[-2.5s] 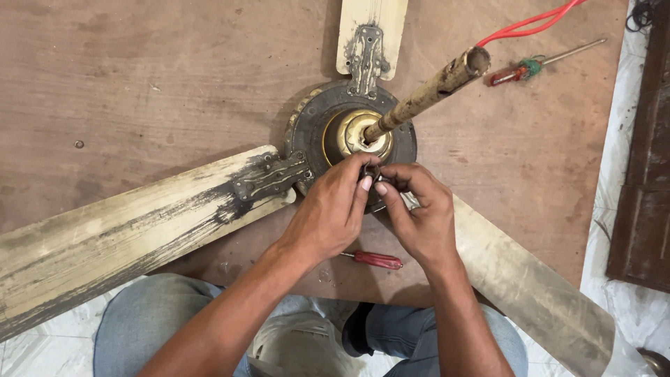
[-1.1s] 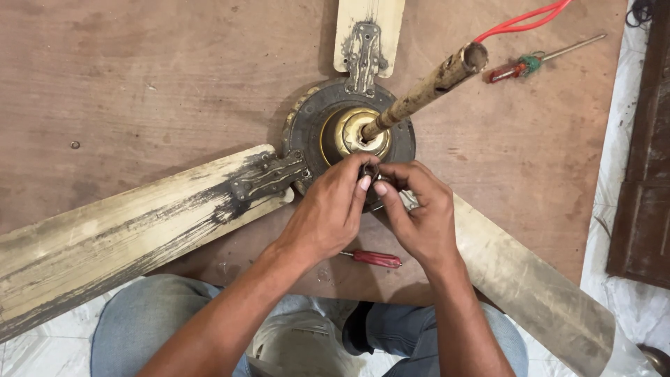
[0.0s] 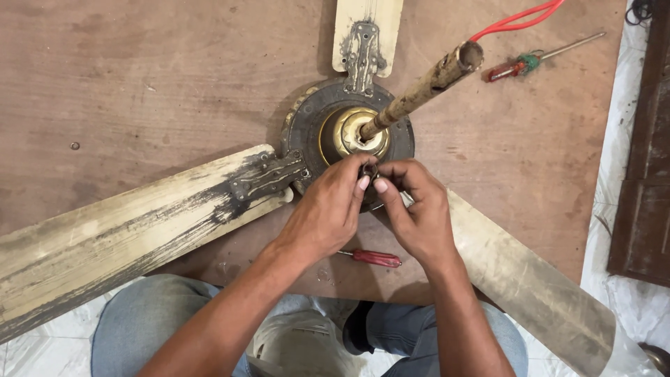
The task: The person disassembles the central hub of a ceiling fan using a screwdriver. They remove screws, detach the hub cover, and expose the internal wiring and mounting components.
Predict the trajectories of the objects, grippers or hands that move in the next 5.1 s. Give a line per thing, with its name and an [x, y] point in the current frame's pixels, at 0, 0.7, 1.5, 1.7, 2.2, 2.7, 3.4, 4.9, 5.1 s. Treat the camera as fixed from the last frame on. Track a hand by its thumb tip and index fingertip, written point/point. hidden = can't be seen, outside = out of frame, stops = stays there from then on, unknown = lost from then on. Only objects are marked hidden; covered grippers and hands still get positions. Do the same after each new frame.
small black shackle clamp with bolt: [370, 172] [369, 172] [375, 170] [405, 164] [484, 167] [504, 171] stops
red-handled screwdriver: [370, 257] [370, 257] [370, 257] [370, 257] [370, 257] [370, 257] [363, 290] [358, 177] [347, 168]
left hand: [367, 179]/[370, 158] [366, 178]/[371, 159] [369, 181]/[373, 152] [371, 188]/[371, 159] [366, 191]/[360, 170] [362, 190]/[355, 174] [295, 203]/[286, 185] [358, 168]/[366, 135] [348, 168]/[351, 143]
right hand: [379, 182]/[381, 173] [377, 185]/[381, 171] [383, 182]/[384, 174] [431, 164]/[434, 153] [500, 161]/[499, 161] [514, 159]/[517, 151] [378, 287]/[387, 264] [364, 169]/[370, 121] [354, 162]/[360, 120]

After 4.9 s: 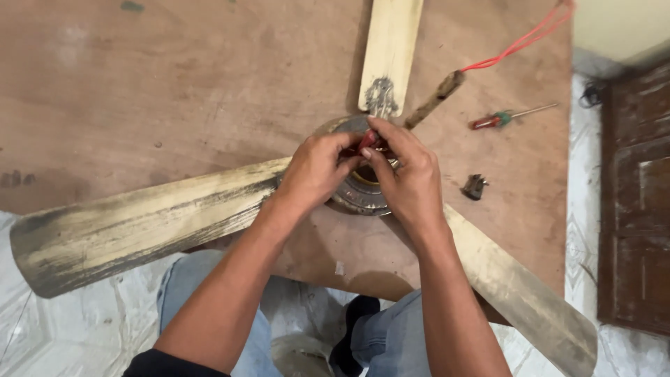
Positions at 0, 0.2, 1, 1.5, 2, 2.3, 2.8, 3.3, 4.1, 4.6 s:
red-handled screwdriver: [365, 142] [357, 145] [351, 145] [351, 148] [351, 147] [351, 147] [350, 148] stops
left hand: [362, 159]/[368, 137] [354, 164]/[357, 148] [350, 168]/[350, 158] [348, 170]/[348, 163] [346, 170]/[346, 163] [348, 170]/[348, 163] [349, 172]/[348, 166] [348, 170]/[348, 165] [351, 175]/[346, 164] [351, 173]/[349, 157]
right hand: [367, 151]/[372, 118] [360, 154]/[364, 125] [361, 156]/[367, 130] [361, 159]/[365, 131] [361, 159]/[365, 132] [361, 159]/[367, 131] [361, 160]/[366, 133] [362, 160]/[367, 134] [357, 163]/[361, 138] [355, 164]/[360, 143]

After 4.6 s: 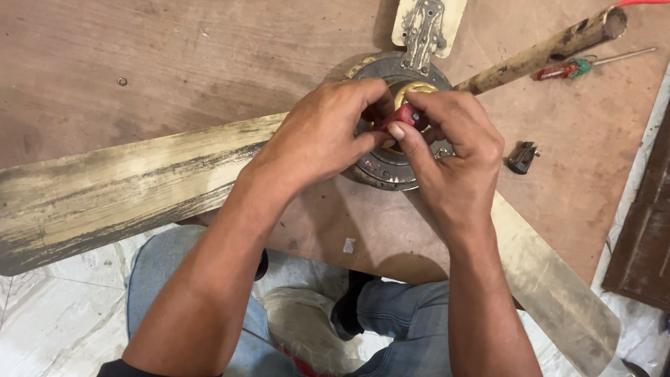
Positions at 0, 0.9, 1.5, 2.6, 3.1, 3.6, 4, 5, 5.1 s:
left hand: [384, 135]/[385, 111] [387, 136]/[383, 112] [383, 136]/[379, 109] [385, 135]/[388, 113] [387, 134]/[386, 114] [383, 134]/[385, 117] [382, 139]/[384, 111] [382, 143]/[375, 124] [380, 142]/[375, 121]
right hand: [395, 126]/[410, 97] [392, 129]/[406, 96] [397, 125]/[415, 82] [402, 126]/[411, 83] [401, 127]/[406, 88] [399, 126]/[407, 87] [397, 127]/[409, 79] [395, 125]/[415, 69] [393, 125]/[416, 70]

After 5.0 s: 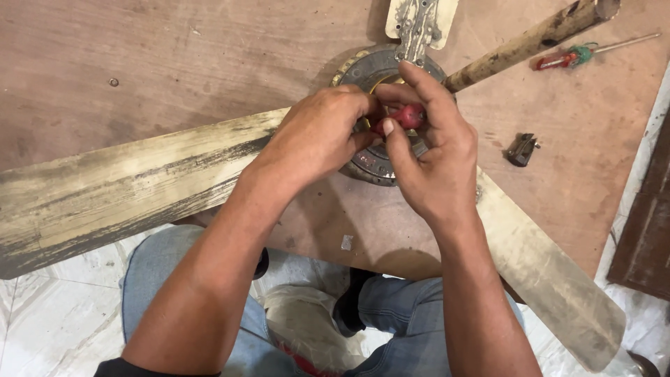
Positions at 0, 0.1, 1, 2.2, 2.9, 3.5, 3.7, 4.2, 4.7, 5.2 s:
red-handled screwdriver: [399, 119] [396, 119] [357, 223] [366, 195] [389, 171] [451, 175] [456, 175] [450, 178] [444, 176] [578, 169]
small metal screw: hidden hidden hidden hidden [378, 162] [420, 144] [424, 144] [421, 145] [416, 147] hidden
left hand: [377, 139]/[370, 120] [375, 138]/[370, 117] [336, 127]/[341, 122] [331, 140]/[344, 124] [343, 129]/[347, 121] [416, 137]/[421, 146] [419, 137]/[421, 149] [416, 135]/[418, 143] [410, 139]/[413, 153] [379, 166]/[371, 149]
right hand: [389, 120]/[408, 63] [387, 121]/[408, 64] [361, 224]/[349, 194] [367, 193]/[360, 166] [384, 172]/[386, 154] [422, 154]/[428, 138] [429, 153]/[434, 141] [425, 153]/[432, 136] [424, 154]/[429, 143] [555, 164]/[563, 159]

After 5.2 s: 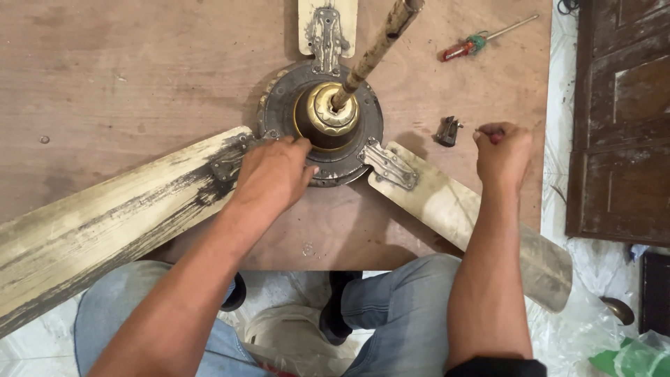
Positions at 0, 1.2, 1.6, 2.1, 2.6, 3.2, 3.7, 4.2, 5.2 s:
red-handled screwdriver: [494, 136] [525, 184] [302, 112] [297, 104] [297, 99] [294, 101] [285, 95] [290, 92] [287, 96]
left hand: [313, 169]/[303, 155] [269, 115]/[259, 94] [275, 110]/[282, 80] [294, 122]/[293, 105] [296, 121]/[296, 101] [293, 122]/[295, 105] [291, 105]/[294, 59] [294, 98]/[300, 54] [289, 105]/[296, 67]
right hand: [475, 135]/[481, 130] [609, 106]/[584, 104] [298, 115]/[300, 80] [294, 112]/[294, 71] [292, 108]/[294, 75] [283, 109]/[287, 79] [321, 85]/[346, 61] [372, 62]/[410, 14] [322, 195]/[374, 117]

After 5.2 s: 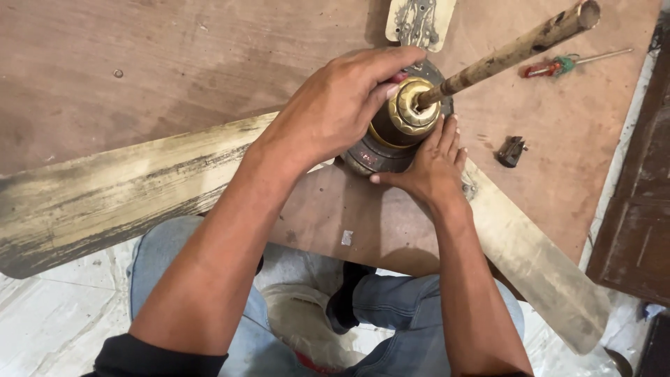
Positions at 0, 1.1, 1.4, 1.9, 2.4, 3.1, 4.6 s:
left hand: [396, 88]/[418, 49] [407, 96]/[427, 64] [400, 93]/[412, 62] [402, 97]/[415, 66] [397, 84]/[405, 48] [393, 82]/[421, 42] [405, 95]/[420, 64]

